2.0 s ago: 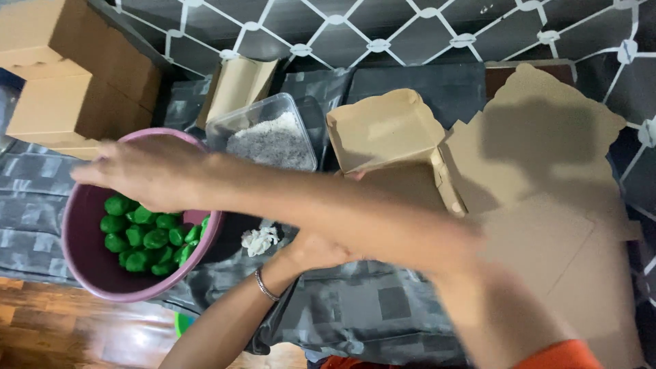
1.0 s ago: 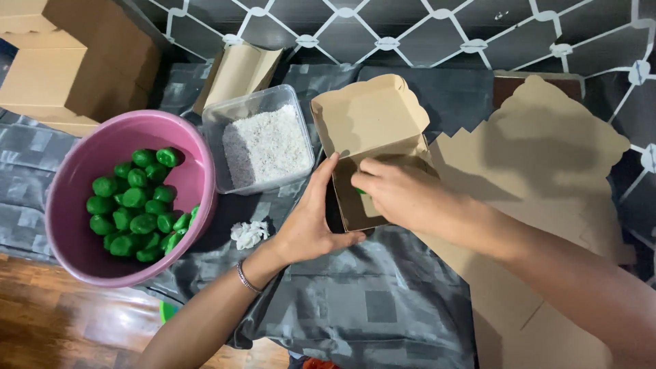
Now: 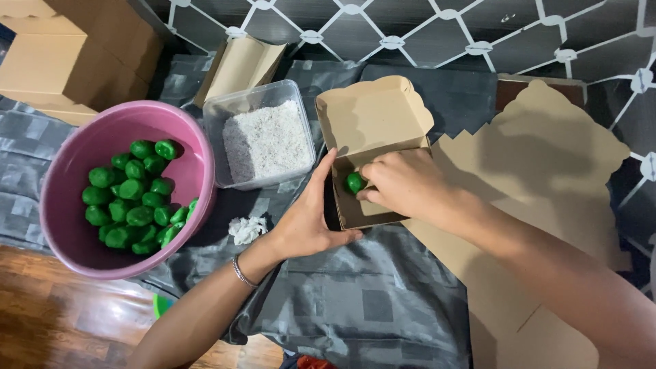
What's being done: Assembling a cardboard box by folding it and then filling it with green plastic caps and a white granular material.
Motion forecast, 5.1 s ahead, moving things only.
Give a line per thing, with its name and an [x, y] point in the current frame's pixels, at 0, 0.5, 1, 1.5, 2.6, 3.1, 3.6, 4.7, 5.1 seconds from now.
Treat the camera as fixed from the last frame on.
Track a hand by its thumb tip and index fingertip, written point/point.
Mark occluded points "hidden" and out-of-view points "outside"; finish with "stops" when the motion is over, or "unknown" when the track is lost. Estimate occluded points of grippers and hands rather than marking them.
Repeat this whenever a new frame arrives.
small green ball: [356, 182] [347, 179] [341, 181] hidden [344, 178] stops
small green ball: hidden hidden hidden hidden hidden hidden [352, 167] [365, 179] [363, 177]
left hand: [359, 239]/[333, 147] [358, 239]/[332, 149] [357, 236]/[329, 151] [329, 256]/[314, 182] [169, 166]/[166, 137] [151, 159]/[137, 114] [313, 167]/[318, 144] [341, 184]/[341, 143] [341, 182]/[338, 143]
right hand: [366, 192]/[376, 183] [357, 186]/[370, 181] [351, 193]/[367, 185] [252, 154]/[249, 158] [184, 169]/[183, 162] [156, 142]/[140, 136] [358, 176]/[345, 162] [371, 188]/[383, 181] [372, 184]/[379, 175]

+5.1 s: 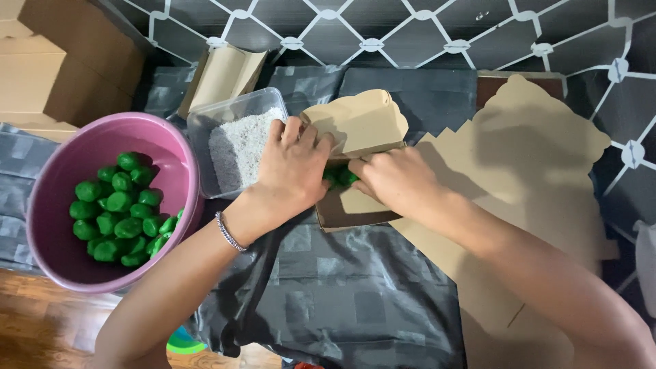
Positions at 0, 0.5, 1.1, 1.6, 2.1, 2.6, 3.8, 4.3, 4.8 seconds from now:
left hand: [325, 181]/[322, 143] [330, 177]/[315, 143] [124, 219]/[136, 206] [136, 224]/[141, 205] [144, 231]/[149, 188] [125, 225]/[81, 149] [352, 212]/[345, 185] [349, 208]/[343, 185] [336, 207]/[340, 187]
right hand: [357, 182]/[364, 172] [366, 175]/[374, 180] [155, 223]/[157, 228] [149, 221]/[157, 224] [147, 219]/[152, 227] [131, 204]/[123, 191] [378, 187]/[367, 174] [378, 169]/[382, 172] [385, 168]/[370, 163]

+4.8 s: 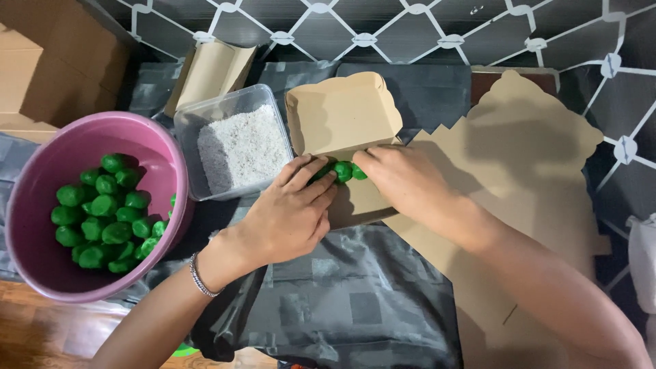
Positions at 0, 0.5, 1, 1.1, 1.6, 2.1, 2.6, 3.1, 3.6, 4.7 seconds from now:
small green ball: hidden hidden hidden hidden hidden hidden [278, 185] [338, 180] [379, 177] [372, 168]
left hand: [331, 207]/[335, 186] [321, 209]/[333, 186] [138, 157]/[148, 155] [94, 176]/[101, 169] [131, 259]/[136, 236] [135, 252]/[133, 198] [200, 230]/[203, 200] [362, 211]/[357, 198] [357, 212]/[360, 191] [350, 200]/[351, 184]
right hand: [380, 165]/[364, 161] [375, 174]/[364, 173] [205, 204]/[203, 207] [146, 219]/[149, 221] [144, 236]/[148, 234] [147, 234]/[148, 229] [300, 188]/[285, 183] [389, 177]/[390, 170] [393, 169]/[394, 166] [388, 170]/[389, 175]

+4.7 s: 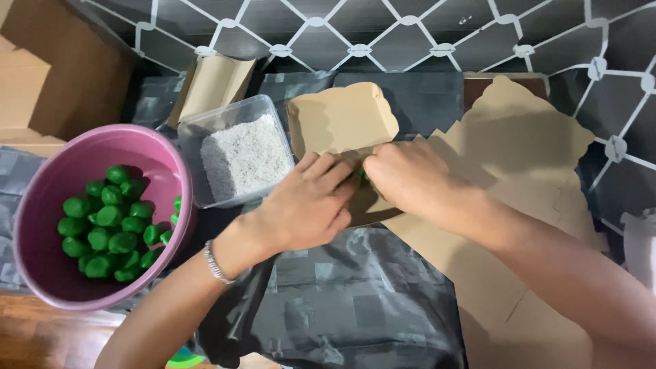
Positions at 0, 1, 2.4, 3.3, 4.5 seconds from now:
small green ball: [368, 172] [381, 169] stops
left hand: [347, 202]/[347, 187] [148, 262]/[137, 233] [317, 223]/[317, 227] [313, 224]/[317, 226] [127, 226]/[115, 200]
right hand: [383, 173]/[385, 178] [152, 235]/[162, 239] [333, 202]/[324, 199] [339, 195]/[335, 197] [153, 217]/[153, 218]

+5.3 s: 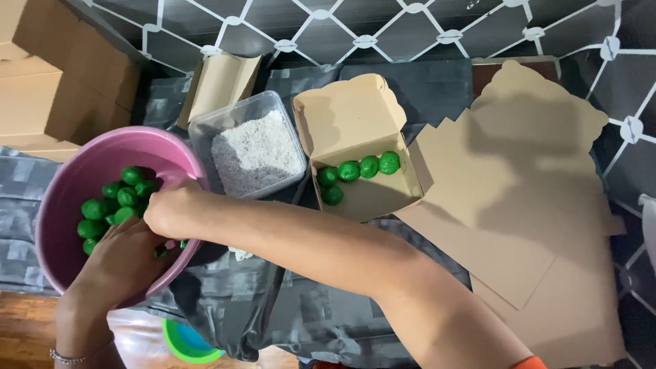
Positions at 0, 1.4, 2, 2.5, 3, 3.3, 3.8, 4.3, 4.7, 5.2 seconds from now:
left hand: [164, 256]/[169, 246] [323, 220]/[330, 212] [329, 236]/[325, 211] [328, 235]/[325, 211] [326, 234]/[324, 209] [300, 218]/[298, 204] [126, 230]/[130, 222] [157, 265]/[155, 251] [142, 227]/[135, 208] [286, 210]/[295, 196]
right hand: [172, 233]/[175, 231] [351, 192]/[354, 189] [366, 192]/[347, 178] [361, 200]/[360, 190] [356, 192]/[349, 186] [320, 189]/[318, 192] [156, 228]/[158, 226] [164, 234]/[162, 225] [170, 220]/[167, 207] [354, 188]/[352, 179]

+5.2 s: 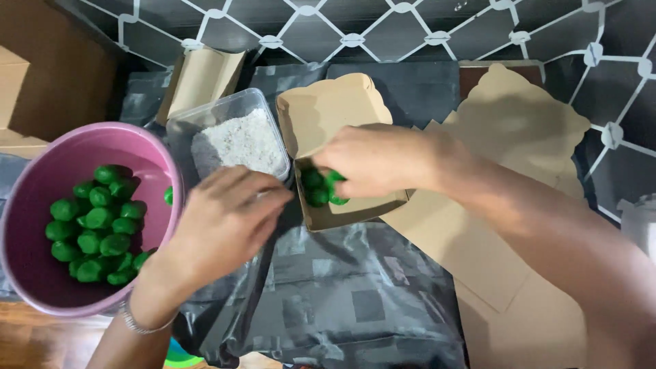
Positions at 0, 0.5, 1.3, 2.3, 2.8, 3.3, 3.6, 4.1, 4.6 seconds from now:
small green ball: [335, 181] [369, 196] [360, 193] [360, 194] [360, 194] [367, 189] stops
left hand: [274, 207]/[284, 193] [333, 211]/[334, 211] [326, 214]/[328, 215] [327, 215]/[325, 217] [336, 216]/[336, 210] [186, 210]/[189, 176] [77, 219]/[82, 201] [122, 249]/[114, 237] [120, 251]/[115, 237]
right hand: [344, 186]/[342, 177] [371, 183]/[367, 188] [372, 187]/[362, 178] [360, 185]/[375, 191] [359, 182]/[364, 192] [221, 216]/[227, 216] [119, 234]/[128, 234] [132, 228]/[139, 232] [137, 227]/[146, 230]

